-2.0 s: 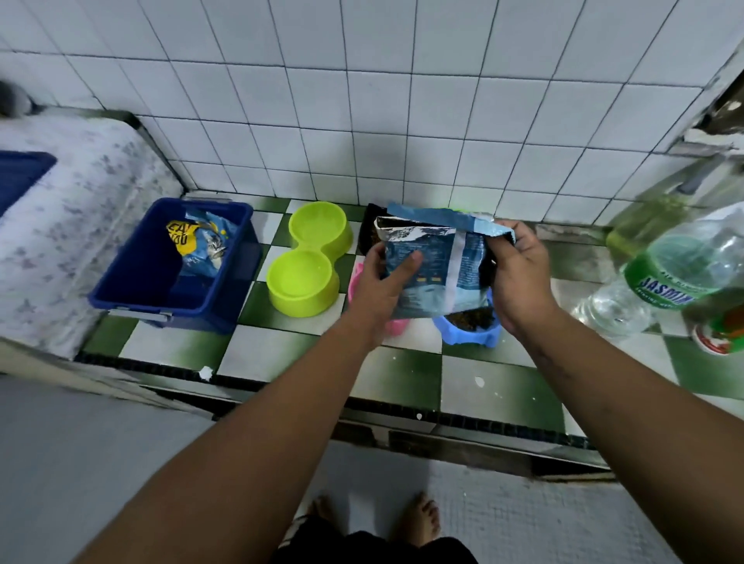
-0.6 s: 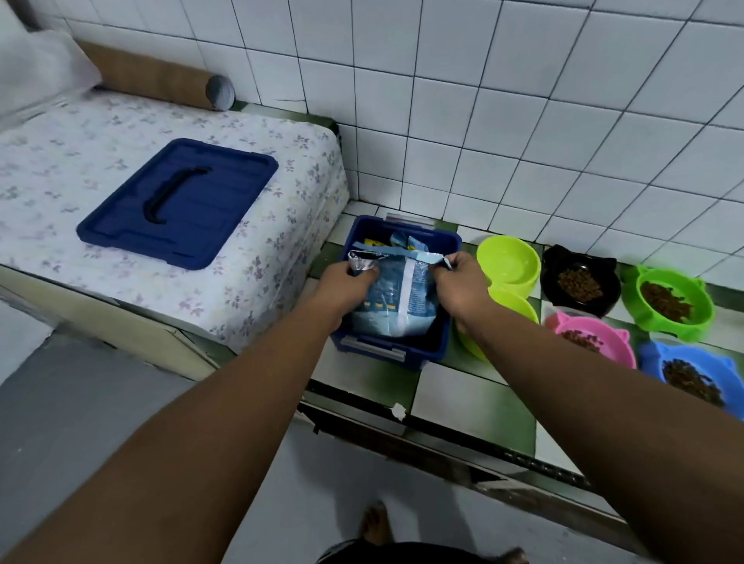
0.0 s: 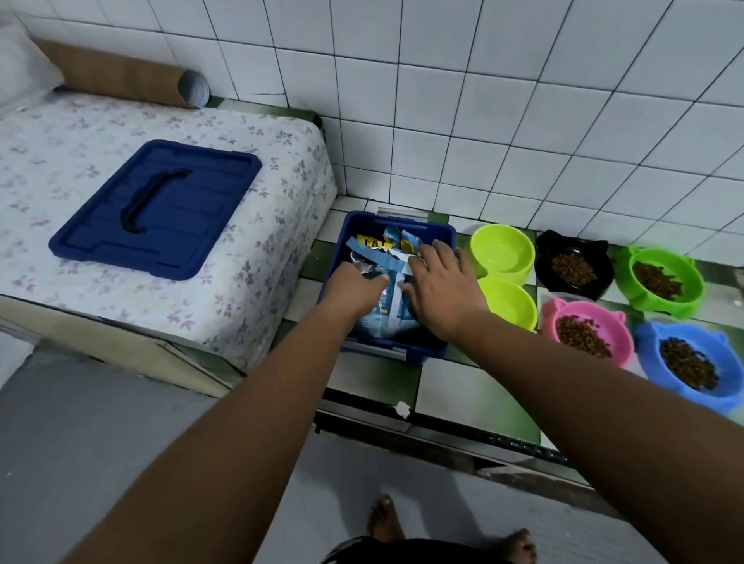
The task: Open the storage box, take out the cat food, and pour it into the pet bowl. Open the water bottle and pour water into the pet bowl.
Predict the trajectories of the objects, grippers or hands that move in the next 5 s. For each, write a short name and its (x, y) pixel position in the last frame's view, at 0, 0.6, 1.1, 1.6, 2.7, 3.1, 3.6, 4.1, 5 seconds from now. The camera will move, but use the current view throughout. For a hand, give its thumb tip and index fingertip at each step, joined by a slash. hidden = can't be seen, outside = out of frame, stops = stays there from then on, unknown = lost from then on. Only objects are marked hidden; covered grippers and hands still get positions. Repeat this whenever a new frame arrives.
light blue cat food bag: (386, 293) (395, 296) (395, 298) (387, 295) (372, 278) stops
left hand: (384, 274)/(367, 273) (398, 297)/(392, 253) (378, 272)/(377, 255) (346, 246)/(344, 237) (559, 308)/(552, 299) (677, 351)/(674, 345) outside outside outside
right hand: (408, 283)/(418, 261) (409, 286)/(407, 263) (393, 247)/(392, 242) (358, 231)/(357, 238) (600, 305)/(596, 305) (740, 356)/(736, 359) outside outside outside

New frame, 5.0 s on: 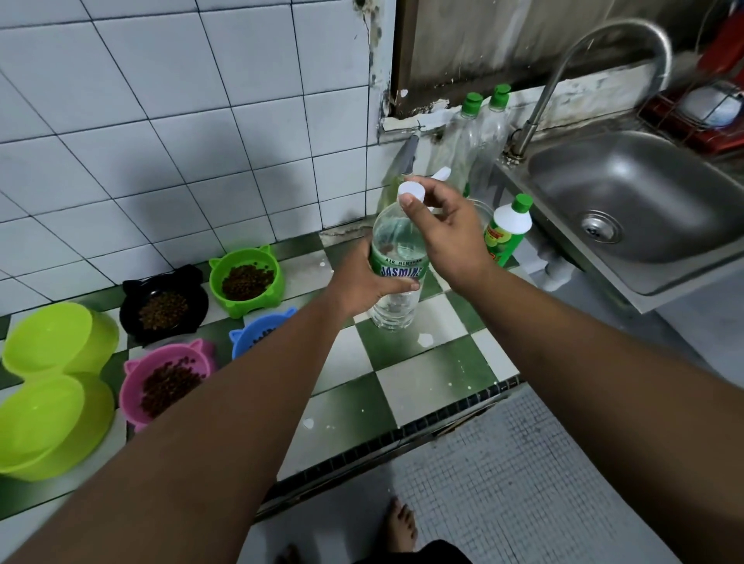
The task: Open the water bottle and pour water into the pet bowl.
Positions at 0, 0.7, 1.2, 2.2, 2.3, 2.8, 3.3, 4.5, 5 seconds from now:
clear water bottle with green label: (399, 261) (399, 264) (398, 262) (399, 262) (398, 263) (399, 262) (356, 240) (199, 270) (195, 279)
white bottle cap: (412, 192) (412, 198) (414, 197) (425, 347) (425, 352) (424, 353) hidden hidden hidden
left hand: (419, 289)/(399, 244) (419, 294)/(402, 250) (420, 294)/(401, 252) (416, 300)/(402, 254) (416, 300)/(400, 256) (421, 297)/(401, 251) (382, 270)/(342, 240) (100, 269)/(115, 283) (98, 277)/(114, 290)
right hand: (401, 196)/(405, 184) (398, 201)/(420, 194) (403, 202)/(420, 189) (419, 358)/(428, 350) (420, 358)/(428, 351) (425, 363)/(425, 346) (352, 329)/(387, 273) (213, 310)/(205, 252) (214, 308)/(193, 251)

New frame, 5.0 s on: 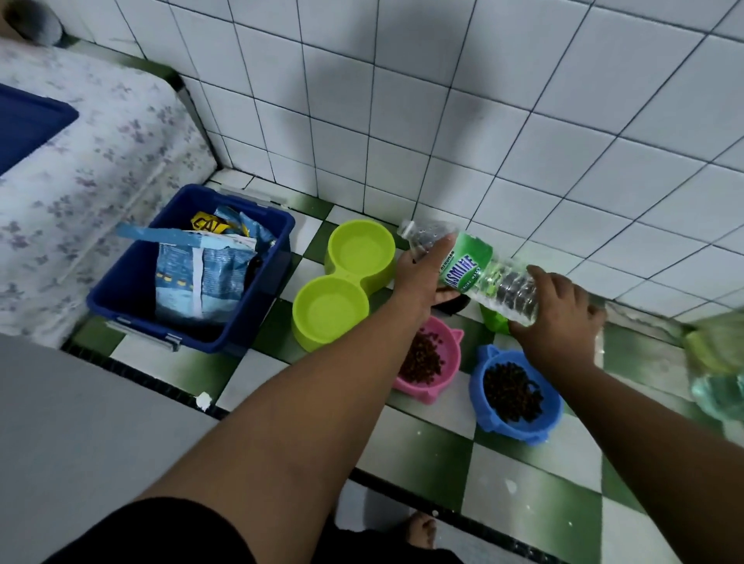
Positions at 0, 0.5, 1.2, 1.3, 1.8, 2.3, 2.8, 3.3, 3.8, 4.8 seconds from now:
clear water bottle with green label: (471, 267) (464, 269) (463, 268) (464, 267) (465, 266) (465, 266) (461, 264) (470, 275) (456, 316) (446, 335)
left hand: (454, 241)/(441, 252) (442, 243)/(434, 255) (439, 245)/(419, 260) (441, 245)/(422, 259) (440, 244)/(427, 259) (439, 244)/(428, 260) (438, 234)/(416, 250) (464, 244)/(419, 251) (439, 282)/(400, 291) (420, 305)/(400, 314)
right hand: (508, 324)/(535, 267) (508, 320)/(524, 263) (515, 318)/(526, 260) (518, 316)/(527, 259) (517, 314)/(528, 258) (516, 313)/(528, 256) (505, 320)/(523, 261) (506, 339)/(533, 283) (502, 377)/(524, 320) (509, 396)/(517, 338)

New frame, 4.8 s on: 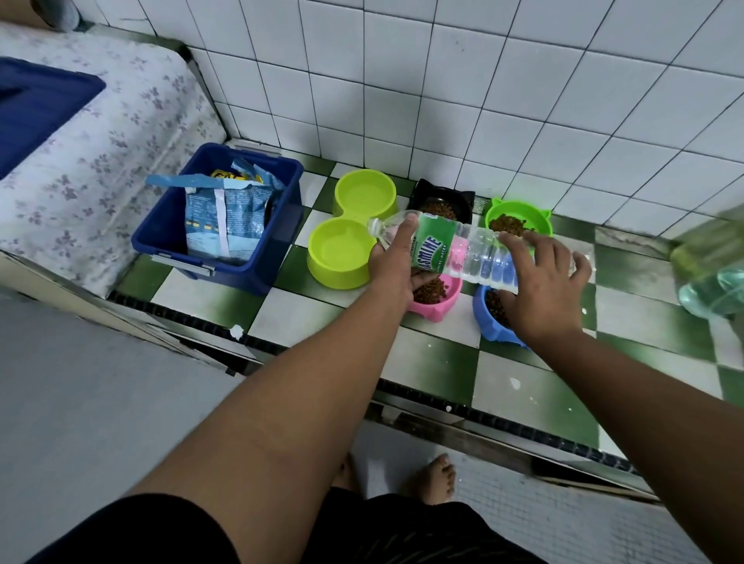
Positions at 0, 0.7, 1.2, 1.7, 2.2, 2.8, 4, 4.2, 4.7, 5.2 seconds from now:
clear water bottle with green label: (446, 248) (448, 251) (449, 250) (446, 247) (440, 228) (534, 200) outside outside outside outside
left hand: (421, 220)/(404, 240) (420, 225)/(413, 244) (421, 224)/(416, 243) (418, 220)/(410, 240) (420, 194)/(392, 211) (549, 223)/(507, 147) outside outside outside outside
right hand: (506, 295)/(508, 239) (511, 298)/(509, 237) (517, 297)/(511, 236) (510, 293)/(508, 234) (484, 284)/(505, 227) (518, 284)/(573, 248) outside outside (732, 374)/outside (659, 405)/(681, 388)

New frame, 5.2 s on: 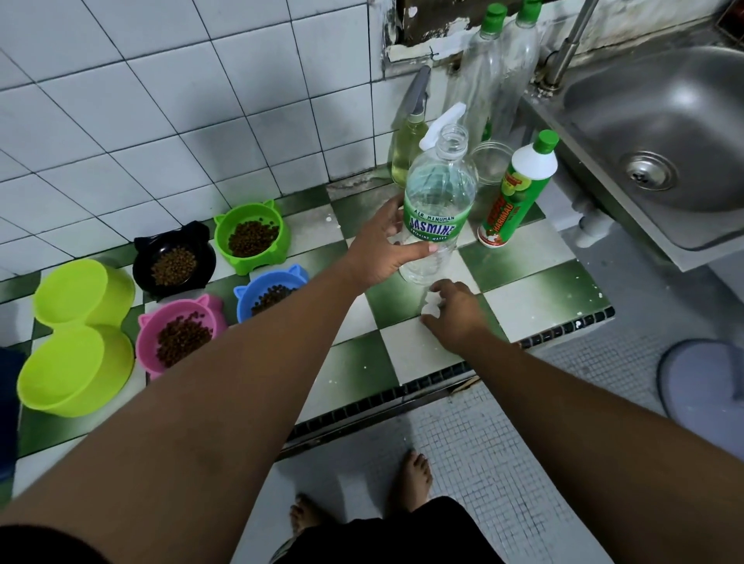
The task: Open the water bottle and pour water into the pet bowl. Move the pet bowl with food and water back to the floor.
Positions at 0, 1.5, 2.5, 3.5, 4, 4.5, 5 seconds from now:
white bottle cap: (430, 312) (465, 134) (448, 135) (450, 138) (450, 139) (439, 144) hidden
left hand: (440, 250)/(419, 196) (449, 230)/(418, 167) (450, 230)/(416, 169) (454, 235)/(418, 174) (451, 237)/(400, 170) (224, 282)/(222, 274) (149, 354)/(139, 361)
right hand: (423, 316)/(433, 290) (467, 147)/(468, 116) (450, 143)/(443, 121) (437, 146)/(453, 139) (415, 143)/(468, 136) (290, 242)/(299, 237) (285, 304)/(312, 304)

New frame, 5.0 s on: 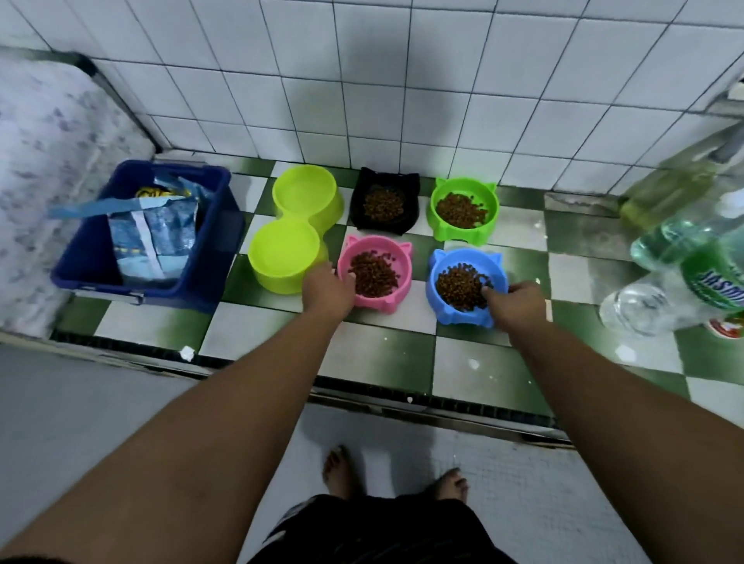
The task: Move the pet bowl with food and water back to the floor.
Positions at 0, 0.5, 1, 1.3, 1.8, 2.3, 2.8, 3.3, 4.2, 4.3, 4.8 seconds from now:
pink cat-ear pet bowl: (374, 273) (377, 271) (380, 275) (378, 278) (346, 314) (148, 457) outside outside outside outside outside
blue cat-ear pet bowl: (465, 286) (468, 284) (466, 286) (469, 284) (444, 300) (248, 370) outside outside outside outside outside
left hand: (352, 271)/(334, 272) (344, 261)/(339, 266) (349, 263)/(343, 251) (345, 269)/(341, 256) (305, 315)/(300, 301) (89, 490)/(89, 470) outside outside outside outside outside
right hand: (479, 286)/(497, 298) (502, 291)/(508, 295) (498, 290)/(503, 270) (501, 295)/(511, 279) (481, 297)/(483, 271) (285, 354)/(275, 326) outside outside outside outside outside

